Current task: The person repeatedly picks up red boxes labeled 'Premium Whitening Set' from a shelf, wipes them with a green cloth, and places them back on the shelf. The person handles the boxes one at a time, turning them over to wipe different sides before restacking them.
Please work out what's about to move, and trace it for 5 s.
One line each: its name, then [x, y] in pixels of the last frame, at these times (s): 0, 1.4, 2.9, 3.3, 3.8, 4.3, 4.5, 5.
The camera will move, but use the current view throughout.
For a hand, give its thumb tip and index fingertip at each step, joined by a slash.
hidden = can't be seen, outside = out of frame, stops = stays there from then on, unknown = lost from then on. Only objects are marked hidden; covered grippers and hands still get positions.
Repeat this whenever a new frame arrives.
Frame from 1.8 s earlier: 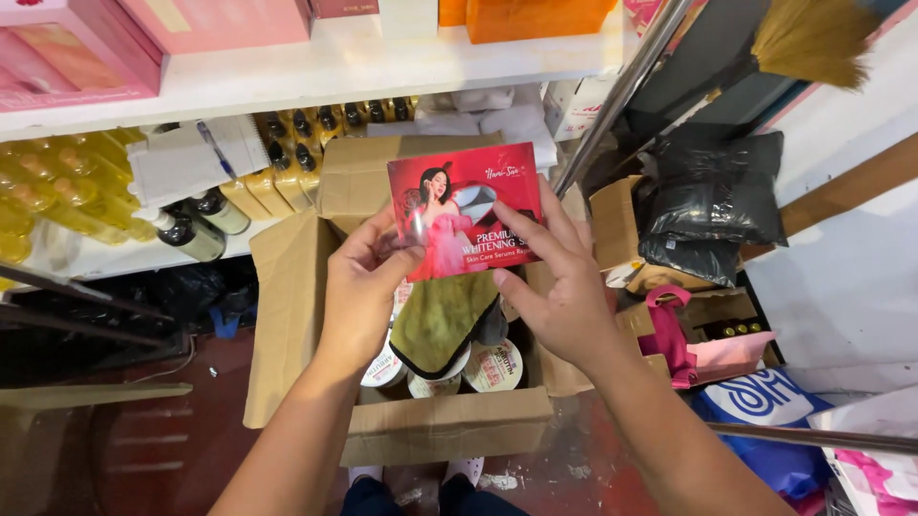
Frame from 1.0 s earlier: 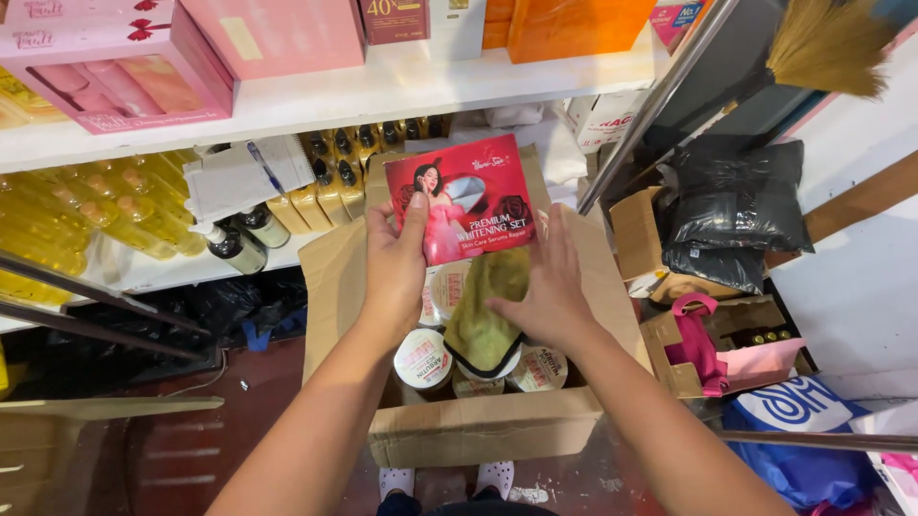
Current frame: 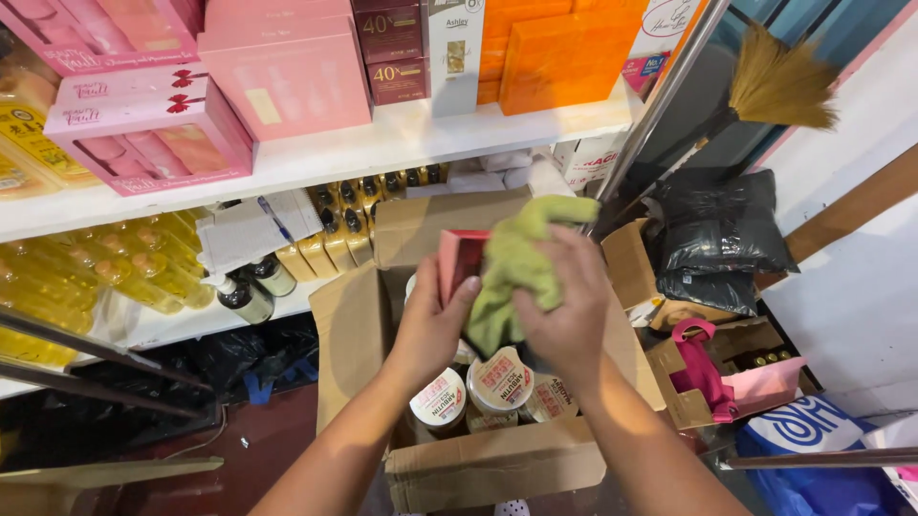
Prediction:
red Premium Whitening Set box: [468, 268] [455, 244] [431, 256] [430, 252] [429, 246] [410, 221] [418, 241] [430, 239]
green cloth with dark edging: [519, 269] [498, 290] [489, 281] [416, 275] [492, 281] [442, 325] [472, 298] [458, 311]
left hand: [475, 281]/[463, 263] [474, 256]/[486, 240] [413, 255]/[454, 248] [435, 271]/[455, 258] [374, 242]/[437, 222] [390, 235]/[421, 213] [386, 247]/[433, 218] [412, 246]/[442, 226]
right hand: [529, 276]/[547, 232] [502, 271]/[524, 230] [488, 255]/[496, 213] [422, 287]/[411, 226] [504, 243]/[500, 222] [456, 278]/[457, 254] [484, 245]/[488, 229] [480, 255]/[476, 235]

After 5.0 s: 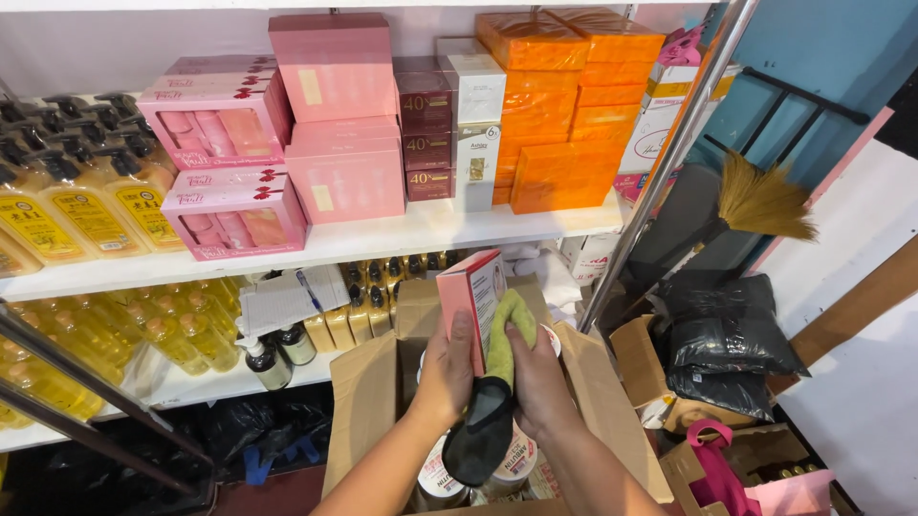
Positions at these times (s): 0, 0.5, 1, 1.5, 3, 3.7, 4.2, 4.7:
red Premium Whitening Set box: [473, 308] [489, 322] [491, 315] [519, 288] [483, 292] [471, 290] [499, 273] [495, 204]
green cloth with dark edging: [495, 376] [526, 339] [518, 329] [542, 358] [559, 317] [520, 361] [512, 391] [512, 391]
left hand: [461, 313]/[482, 299] [486, 319]/[504, 303] [488, 306]/[490, 274] [489, 288]/[480, 260] [439, 278]/[458, 279] [431, 290]/[443, 283] [469, 256]/[473, 251] [449, 243]/[429, 191]
right hand: [514, 325]/[509, 309] [528, 312]/[537, 283] [527, 292]/[521, 268] [535, 310]/[554, 271] [572, 300]/[587, 271] [534, 363]/[538, 334] [558, 278]/[556, 259] [541, 219]/[534, 205]

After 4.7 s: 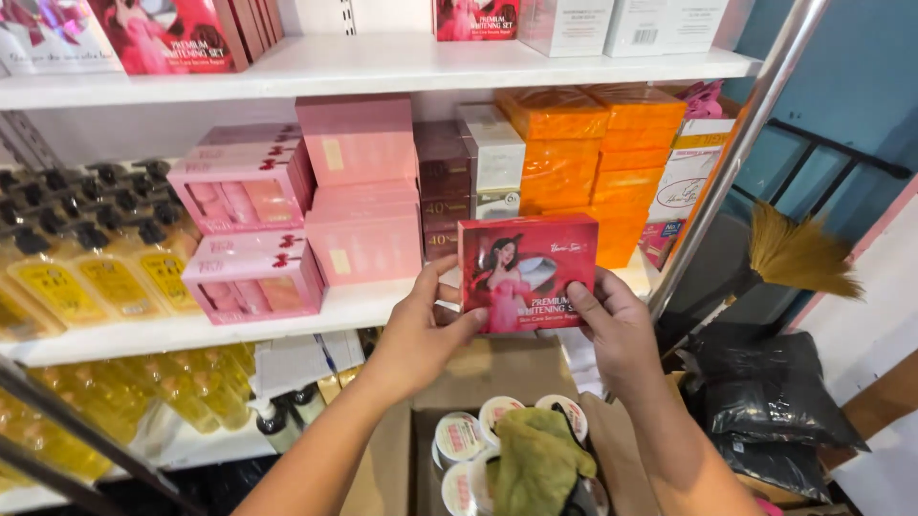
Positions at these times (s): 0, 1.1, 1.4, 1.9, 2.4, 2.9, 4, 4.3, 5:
red Premium Whitening Set box: [528, 274] [477, 10] [476, 4] [470, 2] outside [466, 1] [471, 7] stops
left hand: [480, 317]/[459, 260] [436, 45]/[415, 6] [424, 39]/[423, 14] [425, 51]/[408, 5] [432, 45]/[430, 28] [434, 54]/[427, 22] [408, 119]/[384, 38] [358, 167]/[331, 78] [262, 203]/[196, 90]
right hand: [578, 289]/[568, 272] [513, 17]/[519, 6] [492, 32]/outside [490, 38]/outside [470, 54]/[492, 21] [464, 57]/[487, 26] [419, 130]/[440, 55] [397, 163]/[419, 80] [347, 208]/[348, 99]

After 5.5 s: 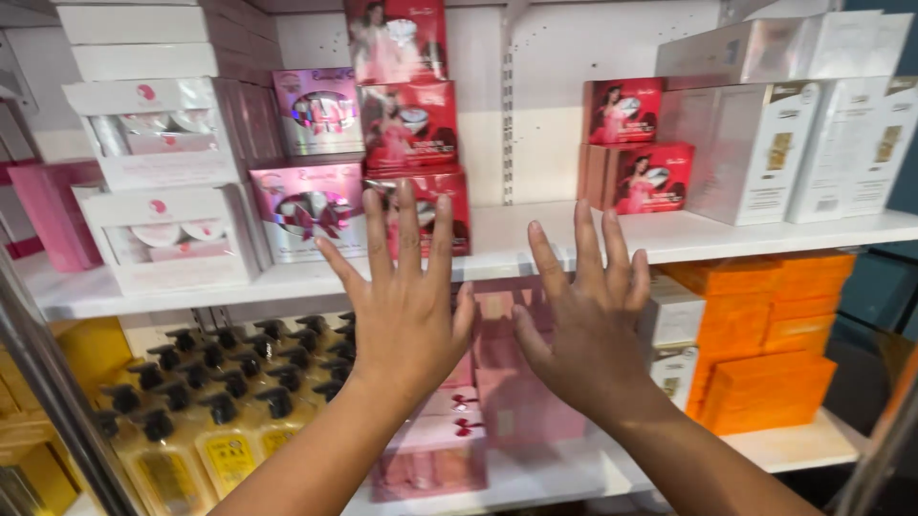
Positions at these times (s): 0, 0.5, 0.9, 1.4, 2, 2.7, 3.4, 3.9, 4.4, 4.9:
red Premium Whitening Set box: [409, 126] [409, 126] [409, 126] [404, 121] [419, 90] [611, 278] [765, 457] outside outside outside
left hand: [469, 289]/[439, 198] [382, 181]/[331, 99] [374, 134]/[329, 56] [396, 149]/[334, 78] [394, 123]/[346, 61] [588, 343]/[536, 262] outside/[690, 423] outside/[763, 488] outside outside
right hand: [514, 314]/[533, 231] [402, 183]/[410, 111] [394, 137]/[394, 55] [409, 142]/[411, 62] [430, 119]/[437, 42] [629, 316]/[675, 226] outside/[861, 428] outside outside outside

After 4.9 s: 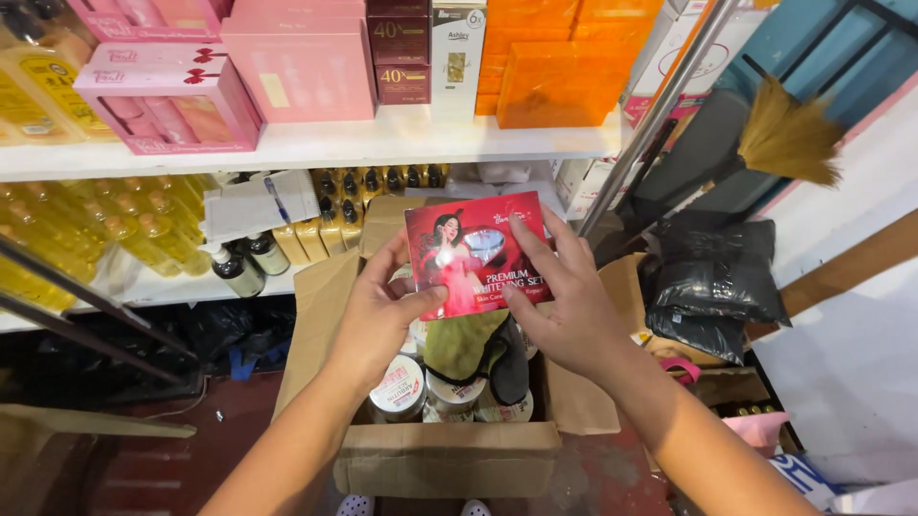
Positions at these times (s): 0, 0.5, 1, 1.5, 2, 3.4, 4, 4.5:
green cloth with dark edging: [473, 351] [473, 351] [474, 336] [546, 286] [493, 269] [509, 275] [445, 267] [469, 266]
red Premium Whitening Set box: [479, 255] [460, 250] [426, 245] [417, 253] [439, 274] [426, 275] [379, 274] [380, 271]
left hand: [443, 293]/[415, 227] [426, 263]/[427, 234] [381, 225]/[395, 231] [376, 233]/[387, 235] [425, 255]/[430, 251] [437, 261]/[365, 226] [358, 241]/[421, 244] [321, 227]/[379, 224]
right hand: [508, 294]/[516, 221] [489, 292]/[495, 219] [475, 305]/[488, 250] [554, 281]/[554, 253] [466, 269]/[490, 222] [489, 245]/[498, 226] [405, 239]/[421, 208] [443, 234]/[455, 209]

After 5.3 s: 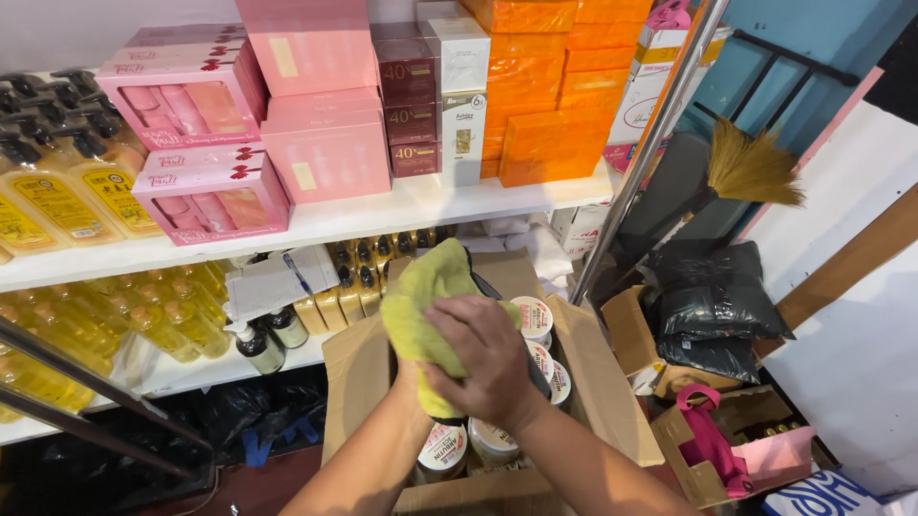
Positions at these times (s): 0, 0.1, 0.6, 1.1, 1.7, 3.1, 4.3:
green cloth with dark edging: [435, 308] [455, 317] [463, 286] [484, 293] [520, 306] [520, 321] [513, 353]
red Premium Whitening Set box: [425, 309] [422, 308] [429, 304] [445, 306] [461, 308] [464, 296] [446, 284]
left hand: [409, 280]/[449, 266] [390, 280]/[443, 269] [410, 274]/[452, 262] [422, 276]/[458, 263] [420, 274]/[465, 271] [416, 274]/[416, 283] [393, 275]/[393, 294]
right hand: [421, 356]/[429, 309] [450, 357]/[460, 309] [457, 311]/[462, 275] [487, 268]/[488, 252] [522, 261]/[512, 261] [519, 289]/[527, 244] [523, 302]/[530, 281]

